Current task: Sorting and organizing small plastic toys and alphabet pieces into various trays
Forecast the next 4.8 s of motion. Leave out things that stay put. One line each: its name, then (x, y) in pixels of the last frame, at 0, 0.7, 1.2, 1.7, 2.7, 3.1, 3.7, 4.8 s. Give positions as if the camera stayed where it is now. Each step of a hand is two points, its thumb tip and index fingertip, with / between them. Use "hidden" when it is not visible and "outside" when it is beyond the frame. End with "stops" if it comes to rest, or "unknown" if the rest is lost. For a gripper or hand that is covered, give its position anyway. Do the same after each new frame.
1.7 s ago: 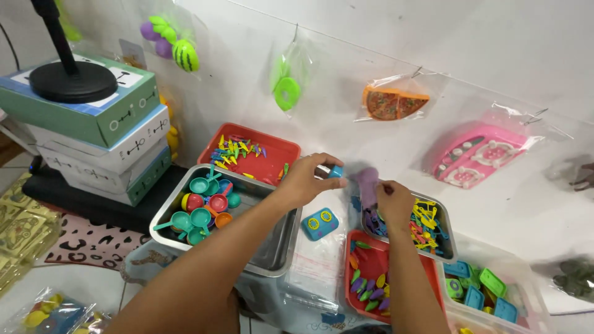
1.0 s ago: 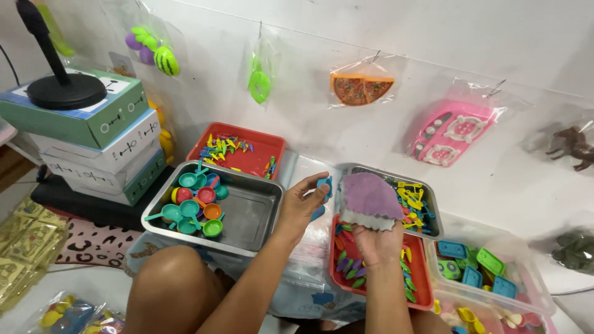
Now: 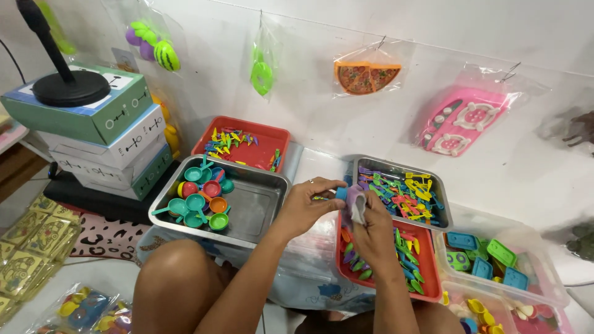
purple and grey cloth: (355, 203) (354, 202) (348, 202) (345, 208) (341, 198) (383, 190) (405, 205) (352, 168)
small blue toy pot: (341, 193) (348, 191) hidden hidden hidden (328, 177) hidden (302, 185)
left hand: (344, 201)/(342, 180) (345, 197)/(349, 183) (345, 200)/(353, 205) (345, 199)/(353, 202) (337, 196)/(339, 198) (338, 182)/(329, 174) (328, 183)/(329, 171) (300, 176)/(303, 165)
right hand: (352, 206)/(341, 219) (364, 204)/(364, 185) (353, 209)/(355, 190) (337, 216)/(352, 195) (342, 207)/(340, 193) (391, 194)/(389, 190) (436, 196)/(421, 197) (370, 161)/(386, 146)

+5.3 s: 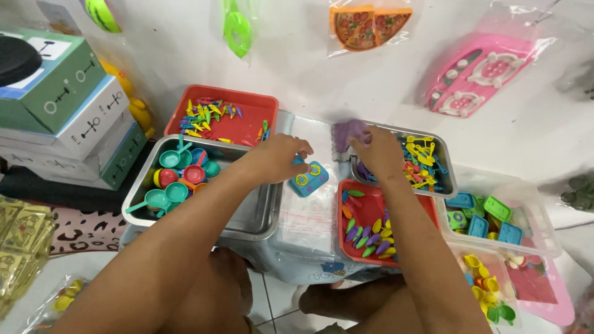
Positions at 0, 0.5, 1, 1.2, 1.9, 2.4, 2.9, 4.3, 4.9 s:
purple and grey cloth: (349, 137) (343, 127) (354, 158) (369, 175) (374, 161) (355, 164) (358, 166) (468, 175) (490, 181)
left hand: (305, 167)/(309, 155) (335, 150)/(313, 118) (346, 130)/(354, 134) (363, 144)/(356, 130) (391, 189)/(379, 159) (363, 160)/(364, 148) (351, 159)/(352, 135) (365, 164)/(370, 163) (381, 172)/(377, 166)
right hand: (352, 142)/(364, 135) (357, 129)/(354, 129) (421, 153)/(358, 154) (441, 167)/(365, 155) (394, 149)/(366, 154) (366, 168)/(366, 150) (362, 159)/(366, 151) (482, 163)/(491, 166) (509, 173)/(514, 176)

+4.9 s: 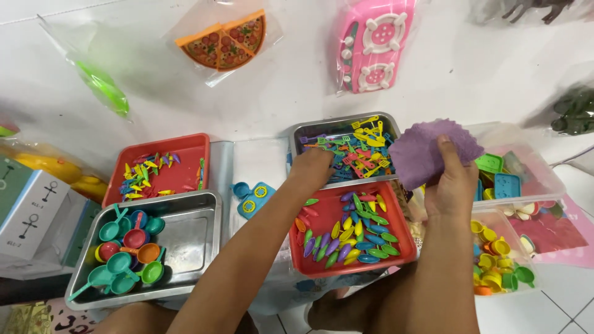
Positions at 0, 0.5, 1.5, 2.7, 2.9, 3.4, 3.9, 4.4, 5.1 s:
purple and grey cloth: (430, 151) (427, 154) (423, 156) (418, 158) (408, 155) (313, 176) (300, 177) (284, 187) (287, 192)
purple toy utensil set: hidden hidden hidden (333, 131) (348, 141) (294, 185) (273, 205) (259, 199) (271, 213)
left hand: (333, 171)/(328, 166) (324, 133)/(325, 132) (307, 147)/(317, 146) (333, 128)/(332, 123) (341, 136)/(341, 129) (303, 169)/(299, 158) (277, 187)/(274, 174) (264, 180)/(266, 169) (271, 196)/(264, 170)
right hand: (442, 138)/(449, 140) (437, 137)/(443, 139) (430, 138)/(435, 140) (423, 141)/(428, 142) (408, 141)/(412, 142) (311, 175)/(323, 170) (292, 188)/(301, 167) (278, 192)/(285, 173) (284, 185)/(282, 182)

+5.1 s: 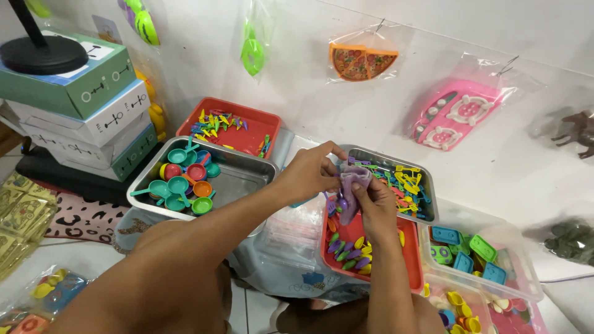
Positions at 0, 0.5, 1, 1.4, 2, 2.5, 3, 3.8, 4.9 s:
purple and grey cloth: (352, 190) (353, 186) (380, 179) (362, 190) (373, 185) (360, 190) (366, 194) (371, 193) (438, 219)
purple toy utensil set: (336, 199) (337, 179) (349, 160) (348, 169) (358, 169) (361, 161) (361, 164) (347, 160) hidden
left hand: (345, 186)/(345, 164) (340, 173)/(341, 163) (339, 155)/(336, 143) (350, 187)/(348, 175) (354, 186)/(354, 171) (349, 177)/(348, 164) (360, 192)/(359, 182) (348, 187)/(346, 181) (327, 177)/(329, 164)
right hand: (352, 183)/(351, 180) (353, 179)/(350, 179) (391, 178)/(375, 176) (364, 179)/(368, 180) (386, 177)/(374, 185) (365, 176)/(365, 185) (373, 179)/(370, 185) (393, 177)/(375, 181) (474, 208)/(442, 185)

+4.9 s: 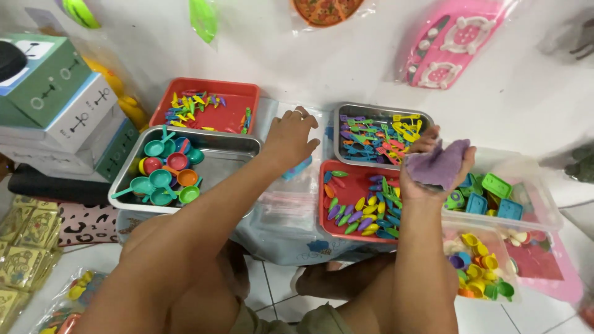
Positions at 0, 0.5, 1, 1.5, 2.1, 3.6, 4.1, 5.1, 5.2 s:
purple and grey cloth: (437, 166) (466, 171) (454, 170) (411, 156) (350, 156) (341, 163) (350, 161) (348, 163) (347, 165)
small yellow toy vegetable piece: hidden hidden (387, 180) (361, 160) hidden (342, 131) (347, 139) (341, 139) (341, 139)
left hand: (313, 141)/(314, 126) (378, 201)/(376, 183) (380, 187)/(377, 185) (355, 167)/(356, 158) (338, 154)/(345, 146) (348, 146)/(346, 138) (350, 158)/(353, 143) (343, 155)/(345, 143) (343, 156)/(343, 141)
right hand: (476, 147)/(438, 127) (495, 161)/(472, 142) (478, 155)/(465, 150) (416, 151)/(415, 151) (358, 153)/(360, 138) (349, 148)/(353, 139) (353, 148)/(355, 136) (349, 150)/(348, 146) (350, 149)/(346, 146)

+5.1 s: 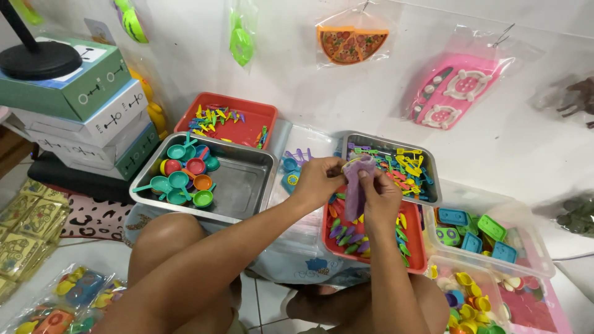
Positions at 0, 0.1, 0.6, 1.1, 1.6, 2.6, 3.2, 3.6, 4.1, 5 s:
purple and grey cloth: (356, 185) (356, 186) (357, 186) (359, 186) (360, 190) (354, 192) (401, 190) (401, 188) (393, 188) (390, 192)
small yellow toy vegetable piece: (352, 161) (352, 162) (348, 169) (346, 172) (345, 170) (344, 165) (308, 173) (310, 165) stops
left hand: (353, 177)/(355, 166) (353, 177)/(354, 164) (353, 181)/(357, 170) (347, 183)/(350, 178) (345, 187)/(348, 178) (339, 169)/(340, 162) (304, 166)/(299, 157) (260, 116)/(263, 118) (264, 135)/(266, 134) (269, 129)/(265, 130)
right hand: (359, 172)/(358, 169) (359, 172)/(357, 169) (362, 174)/(361, 170) (368, 173)/(362, 176) (358, 179)/(358, 175) (364, 174)/(357, 187) (451, 193)/(405, 160) (419, 177)/(414, 169) (410, 169)/(406, 165) (407, 182)/(404, 174)

